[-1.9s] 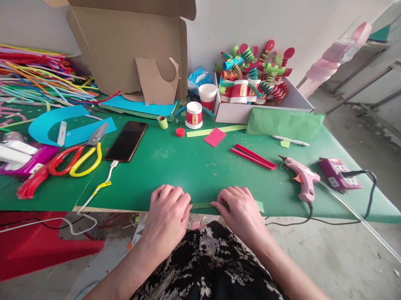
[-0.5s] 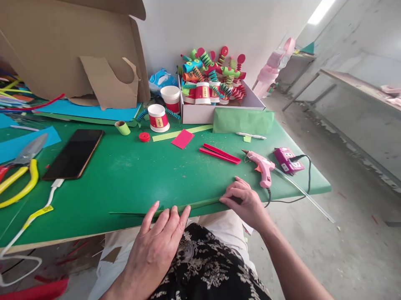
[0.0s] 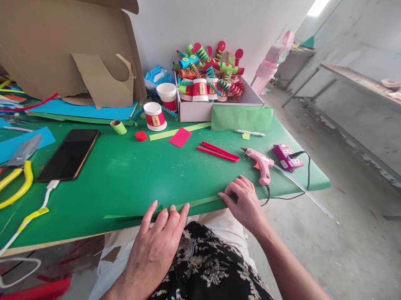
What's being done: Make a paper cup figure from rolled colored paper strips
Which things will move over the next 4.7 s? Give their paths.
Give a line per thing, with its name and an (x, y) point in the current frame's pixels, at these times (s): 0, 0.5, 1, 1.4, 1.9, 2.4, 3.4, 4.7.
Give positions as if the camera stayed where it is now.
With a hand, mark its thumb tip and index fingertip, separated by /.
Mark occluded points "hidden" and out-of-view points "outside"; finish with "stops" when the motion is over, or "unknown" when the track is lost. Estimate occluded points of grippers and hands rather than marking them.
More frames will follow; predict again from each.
left hand: (170, 225)/(186, 206) (172, 224)/(191, 206) (171, 223)/(189, 209) (170, 224)/(191, 207) (173, 221)/(191, 206) (170, 223)/(187, 205) (172, 222)/(191, 204) (177, 220)/(190, 206)
right hand: (220, 191)/(227, 199) (221, 190)/(226, 197) (195, 236)/(187, 210) (212, 216)/(206, 195) (196, 222)/(186, 205) (198, 199)/(200, 202) (224, 185)/(223, 185) (198, 215)/(181, 199)

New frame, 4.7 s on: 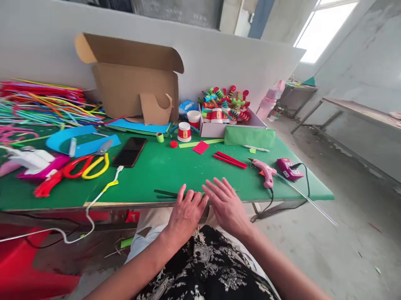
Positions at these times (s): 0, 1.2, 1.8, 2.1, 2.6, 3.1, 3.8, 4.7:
green paper strip: (197, 195) (184, 190) (184, 190) (184, 190) (182, 189) (187, 189) (198, 188) (188, 191)
left hand: (197, 204)/(207, 196) (163, 191)/(164, 196) (160, 191)/(155, 196) (159, 190)/(155, 196) (158, 190)/(154, 197) (158, 189)/(155, 196) (182, 209)/(180, 187) (156, 214)/(159, 193)
right hand: (214, 199)/(203, 186) (181, 191)/(182, 195) (183, 188)/(186, 192) (184, 189)/(187, 192) (185, 186)/(185, 187) (188, 199)/(168, 190) (179, 212)/(165, 192) (172, 216)/(167, 196)

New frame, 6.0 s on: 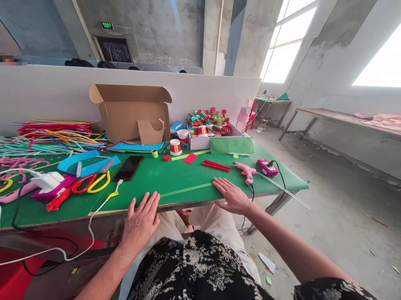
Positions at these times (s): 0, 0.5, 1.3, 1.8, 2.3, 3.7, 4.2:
green paper strip: (183, 191) (187, 187) (185, 187) (208, 188) (175, 146) (177, 141) (181, 140)
left hand: (152, 212)/(161, 194) (152, 212)/(161, 194) (152, 210)/(163, 195) (178, 207)/(183, 208) unknown
right hand: (215, 202)/(210, 182) (171, 227)/(173, 193) (205, 194)/(207, 180) (197, 184)/(189, 187) (172, 148)/(170, 159) (177, 150)/(178, 153) (180, 149)/(182, 151)

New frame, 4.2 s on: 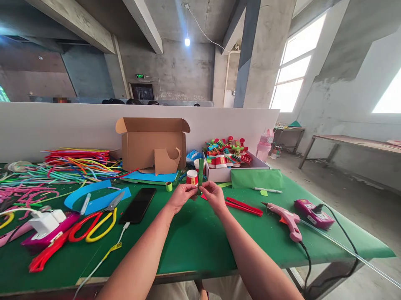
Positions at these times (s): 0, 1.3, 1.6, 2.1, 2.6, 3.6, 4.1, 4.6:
green paper strip: (200, 175) (189, 184) (189, 186) (195, 194) (195, 197) (191, 172) (184, 177) (187, 181)
left hand: (201, 188)/(199, 190) (182, 171)/(188, 177) (188, 176)/(187, 179) (202, 187)/(197, 190) (203, 188)/(199, 191) (197, 181)/(198, 181) (195, 179)/(195, 182) (182, 172)/(184, 175)
right hand: (199, 187)/(201, 189) (195, 195)/(198, 198) (193, 196)/(196, 199) (198, 184)/(196, 185) (198, 185)/(197, 186) (199, 186)/(201, 187) (197, 189)/(199, 190) (197, 188)/(200, 190)

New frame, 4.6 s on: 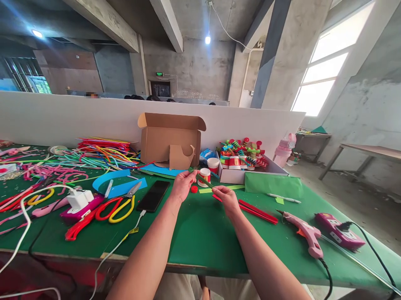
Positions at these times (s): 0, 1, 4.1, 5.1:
green paper strip: (202, 179) (209, 181) (217, 255) (220, 265)
red and yellow scissors: (120, 204) (120, 204) outside outside
left hand: (198, 170)/(199, 173) (214, 180)/(214, 183) outside outside
right hand: (211, 188)/(213, 190) (209, 185)/(209, 176) (211, 240)/(212, 240) (209, 247)/(212, 248)

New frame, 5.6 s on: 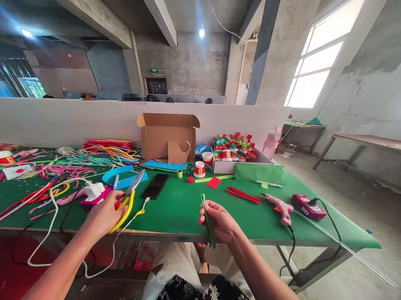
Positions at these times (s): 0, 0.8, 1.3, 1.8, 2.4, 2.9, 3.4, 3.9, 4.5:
green paper strip: (208, 222) (210, 216) (202, 221) hidden hidden (212, 184) (209, 190) (206, 179) (206, 180)
red and yellow scissors: (140, 225) (117, 203) stops
red paper strip: (242, 197) (242, 197) (242, 197) (242, 197) (234, 194) (203, 178) (196, 182) (191, 185) (191, 187)
right hand: (203, 204)/(202, 207) (204, 200)/(208, 205) (198, 214)/(203, 221) (238, 184)/(236, 187) (234, 188)/(234, 188) (207, 171)/(208, 173) (202, 172)/(201, 179) (202, 175)/(204, 179) (203, 175)/(206, 179)

